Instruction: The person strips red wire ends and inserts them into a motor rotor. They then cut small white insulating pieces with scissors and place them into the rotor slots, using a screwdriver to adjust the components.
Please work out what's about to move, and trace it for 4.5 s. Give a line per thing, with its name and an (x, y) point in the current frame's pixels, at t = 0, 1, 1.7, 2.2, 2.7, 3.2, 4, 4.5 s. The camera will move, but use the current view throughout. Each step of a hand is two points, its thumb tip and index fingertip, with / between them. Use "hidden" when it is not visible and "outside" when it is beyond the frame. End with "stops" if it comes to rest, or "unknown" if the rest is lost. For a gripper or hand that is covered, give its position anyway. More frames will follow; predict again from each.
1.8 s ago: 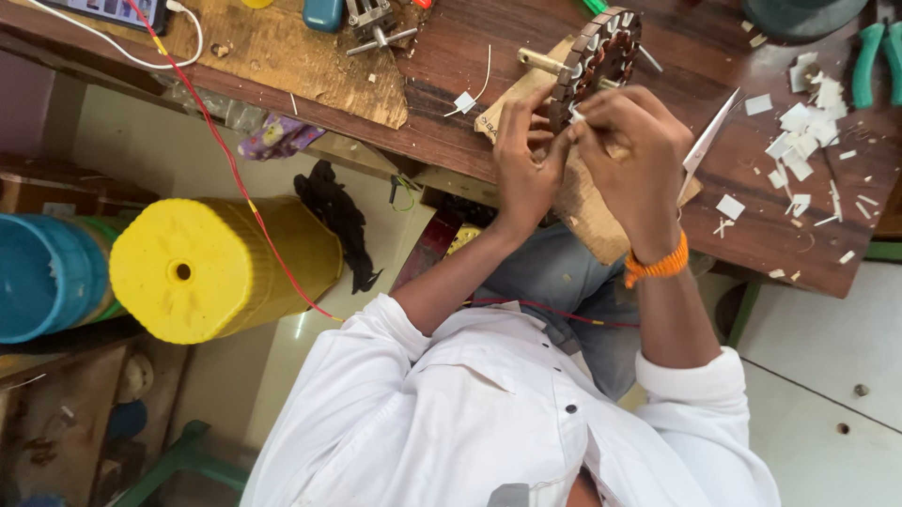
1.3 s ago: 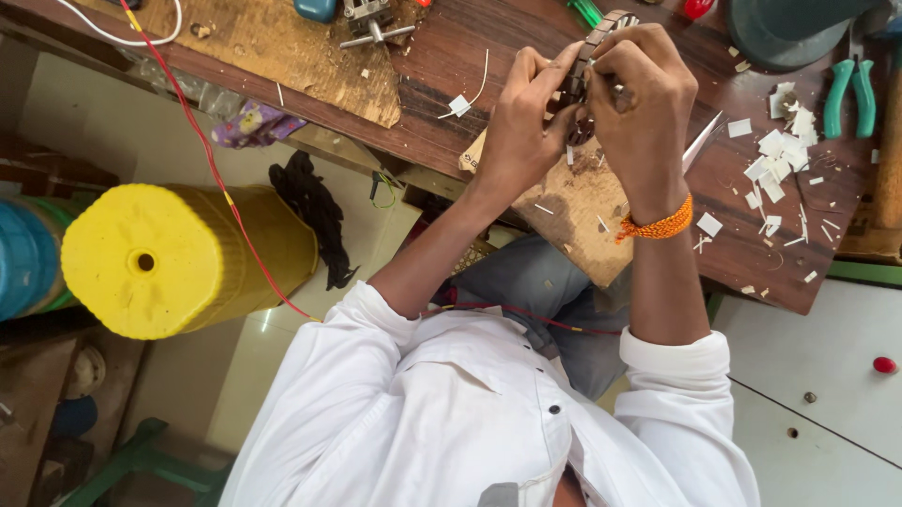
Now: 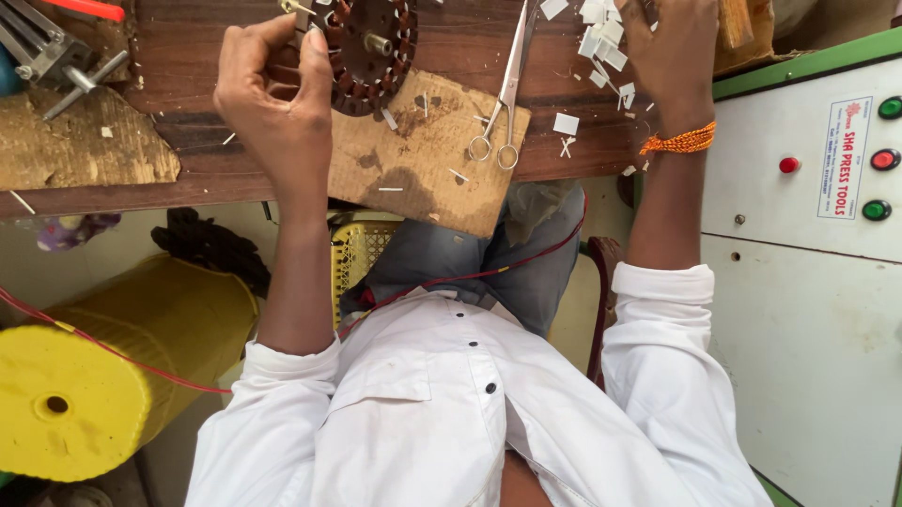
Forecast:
motor rotor with shaft: (359, 42) (360, 41) (392, 27) (392, 27) hidden hidden hidden hidden
steel scissors: (509, 87) (509, 87) (509, 87) (509, 87) (509, 87) (514, 164) (492, 234) (494, 227)
small white insulating piece: hidden (586, 15) (581, 82) (501, 203) (390, 140) (439, 158) (485, 182) (490, 180)
left hand: (312, 34)/(308, 26) (269, 51)/(310, 24) (462, 170)/(467, 155) (505, 220)/(507, 188) (385, 145)/(379, 114) (429, 153)/(437, 138) (479, 179)/(480, 170) (484, 174)/(487, 171)

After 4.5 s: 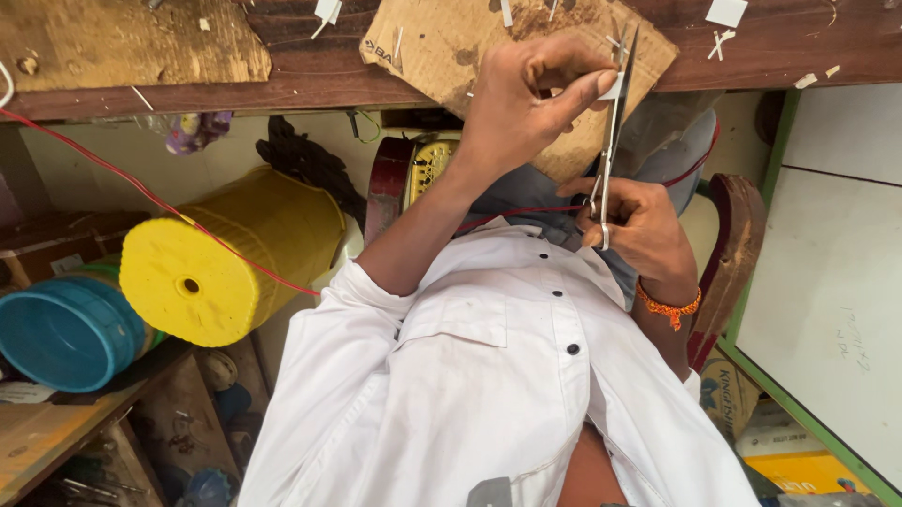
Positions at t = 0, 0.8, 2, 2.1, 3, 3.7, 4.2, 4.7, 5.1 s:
steel scissors: (612, 144) (633, 142) outside stops
square cardboard mat: (514, 39) (514, 39) (530, 15) outside outside stops
small white insulating piece: (612, 86) (620, 83) hidden hidden (538, 46) (573, 147) (603, 135) outside outside
left hand: (606, 77)/(609, 73) (615, 63)/(616, 61) outside outside (525, 60)/(522, 45) (574, 174)/(565, 144) (605, 142)/(589, 129) outside outside
right hand: (575, 245)/(566, 196) (584, 204)/(585, 177) (556, 82)/(559, 12) (568, 57)/outside (602, 51)/(596, 23) (580, 134)/(585, 135) (600, 139)/(619, 125) outside outside

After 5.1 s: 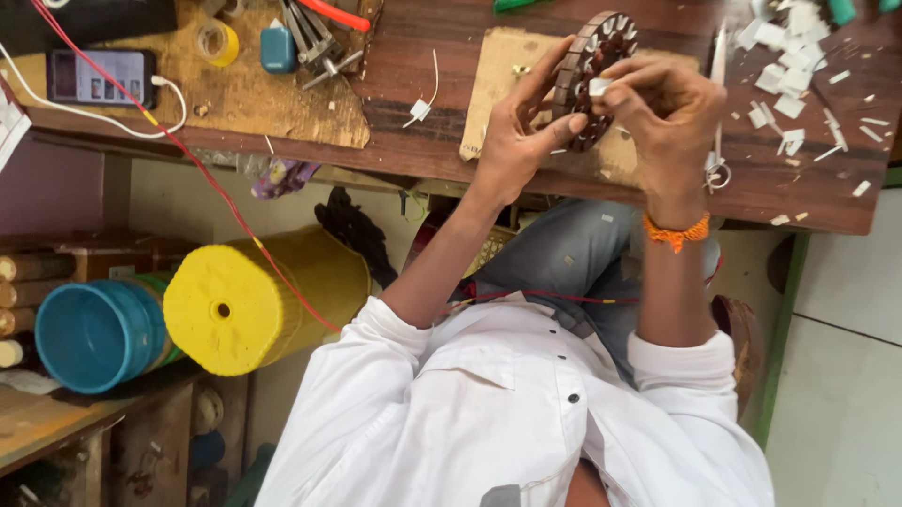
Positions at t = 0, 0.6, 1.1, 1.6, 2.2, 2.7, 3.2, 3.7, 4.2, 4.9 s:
motor rotor with shaft: (592, 79) (592, 81) (590, 78) (591, 81) (614, 70) (616, 63) (619, 55) (617, 69) stops
small white insulating piece: (599, 87) (593, 81) hidden hidden (625, 63) hidden hidden hidden hidden hidden
left hand: (586, 122)/(562, 38) (591, 130)/(580, 55) (595, 132)/(585, 55) (607, 119)/(596, 44) (615, 121)/(605, 54) (617, 115)/(598, 54) (615, 129)/(609, 70) (611, 144)/(608, 80) (603, 158)/(601, 96) (610, 152)/(604, 89)
right hand: (615, 84)/(618, 80) (603, 72)/(606, 70) (592, 91)/(595, 83) (606, 83)/(610, 74) (626, 67)/(638, 58) (629, 65)/(643, 53) (631, 124)/(639, 84) (627, 145)/(631, 92) (619, 163)/(627, 105) (628, 178)/(631, 95)

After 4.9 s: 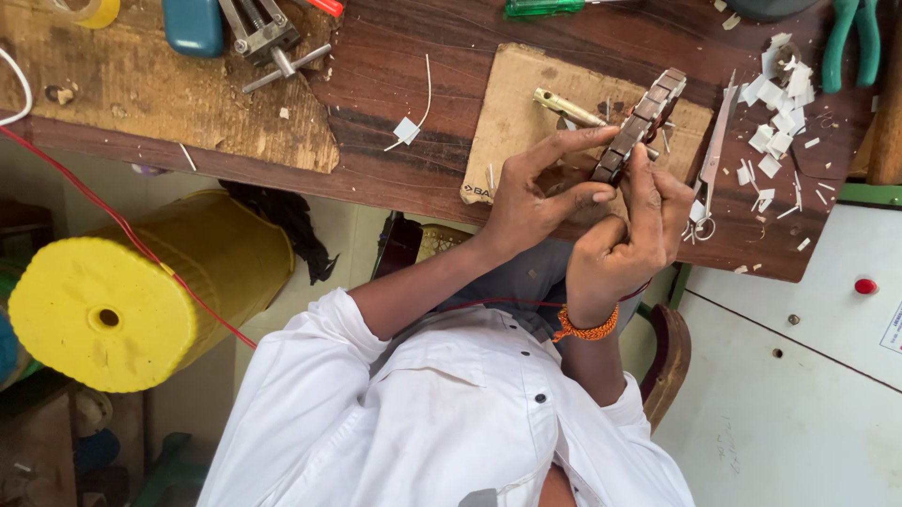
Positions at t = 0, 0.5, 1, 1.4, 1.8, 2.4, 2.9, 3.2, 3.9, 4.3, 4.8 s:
motor rotor with shaft: (638, 127) (644, 117) (658, 117) (677, 125) (667, 127) (672, 131) (674, 134) (680, 132) (682, 128) (672, 126) (669, 123)
left hand: (608, 197)/(610, 129) (616, 177)/(617, 110) (634, 188)/(626, 100) (647, 200)/(642, 125) (639, 197)/(636, 128) (631, 185)/(642, 126) (648, 207)/(634, 100) (662, 215)/(626, 84) (668, 204)/(610, 71) (653, 194)/(601, 60) (650, 192)/(611, 66)
right hand: (621, 224)/(643, 147) (643, 194)/(652, 130) (659, 200)/(672, 133) (676, 222)/(696, 148) (674, 224)/(686, 145) (697, 202)/(680, 146) (695, 185)/(728, 136) (697, 144)/(716, 134) (700, 176)/(701, 145) (655, 203)/(694, 142) (661, 215)/(683, 132)

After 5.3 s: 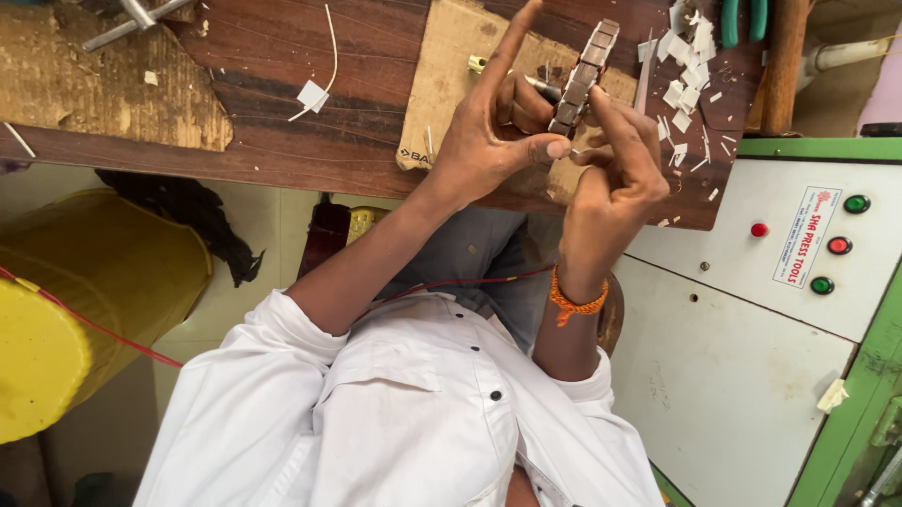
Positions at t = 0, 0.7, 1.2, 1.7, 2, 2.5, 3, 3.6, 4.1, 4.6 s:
motor rotor with shaft: (582, 80) (578, 75) (569, 76) (555, 92) (582, 133) (558, 175) (563, 175) (564, 176) (564, 186) (571, 183)
left hand: (569, 155)/(518, 21) (567, 154)/(547, 35) (553, 134)/(541, 73) (519, 103)/(537, 51) (557, 167)/(585, 120) (562, 206)/(571, 170) (565, 207)/(556, 174) (562, 206)/(560, 190) (577, 238)/(571, 213) (578, 218)/(578, 198)
right hand: (597, 171)/(601, 92) (579, 187)/(593, 88) (640, 180)/(656, 122) (558, 98)/(587, 29) (581, 127)/(600, 108) (559, 178)/(591, 158) (564, 162)/(593, 159) (570, 182)/(601, 160) (574, 198)/(599, 184) (578, 196)/(603, 174)

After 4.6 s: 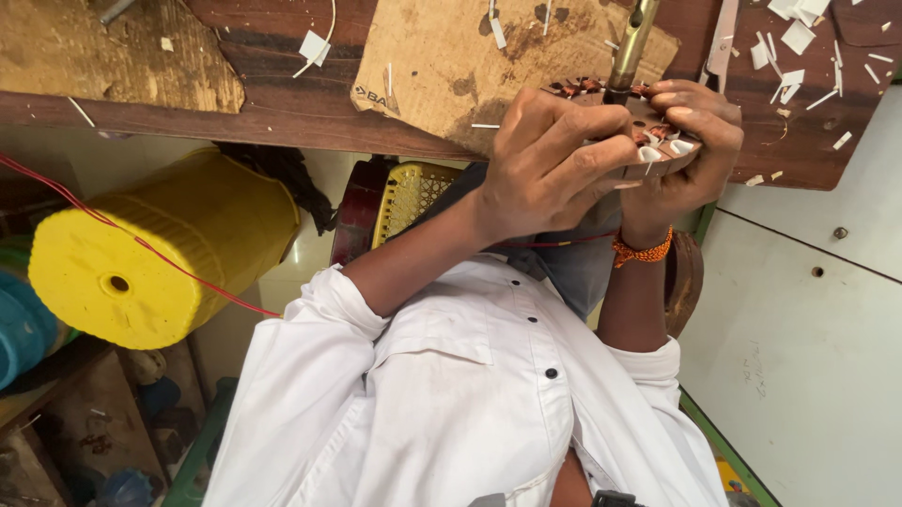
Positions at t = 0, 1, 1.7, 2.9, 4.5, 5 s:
motor rotor with shaft: (627, 127) (608, 34) (588, 75) (592, 82) (590, 136) (616, 106)
left hand: (631, 172)/(627, 146) (607, 67)/outside (586, 117)/(579, 29) (584, 116)/(592, 55) (589, 185)/(584, 145) (603, 149)/(611, 97)
right hand: (637, 143)/(678, 114) (638, 98)/(628, 32) (588, 85)/(663, 7) (580, 103)/(656, 42) (609, 185)/(647, 132) unknown

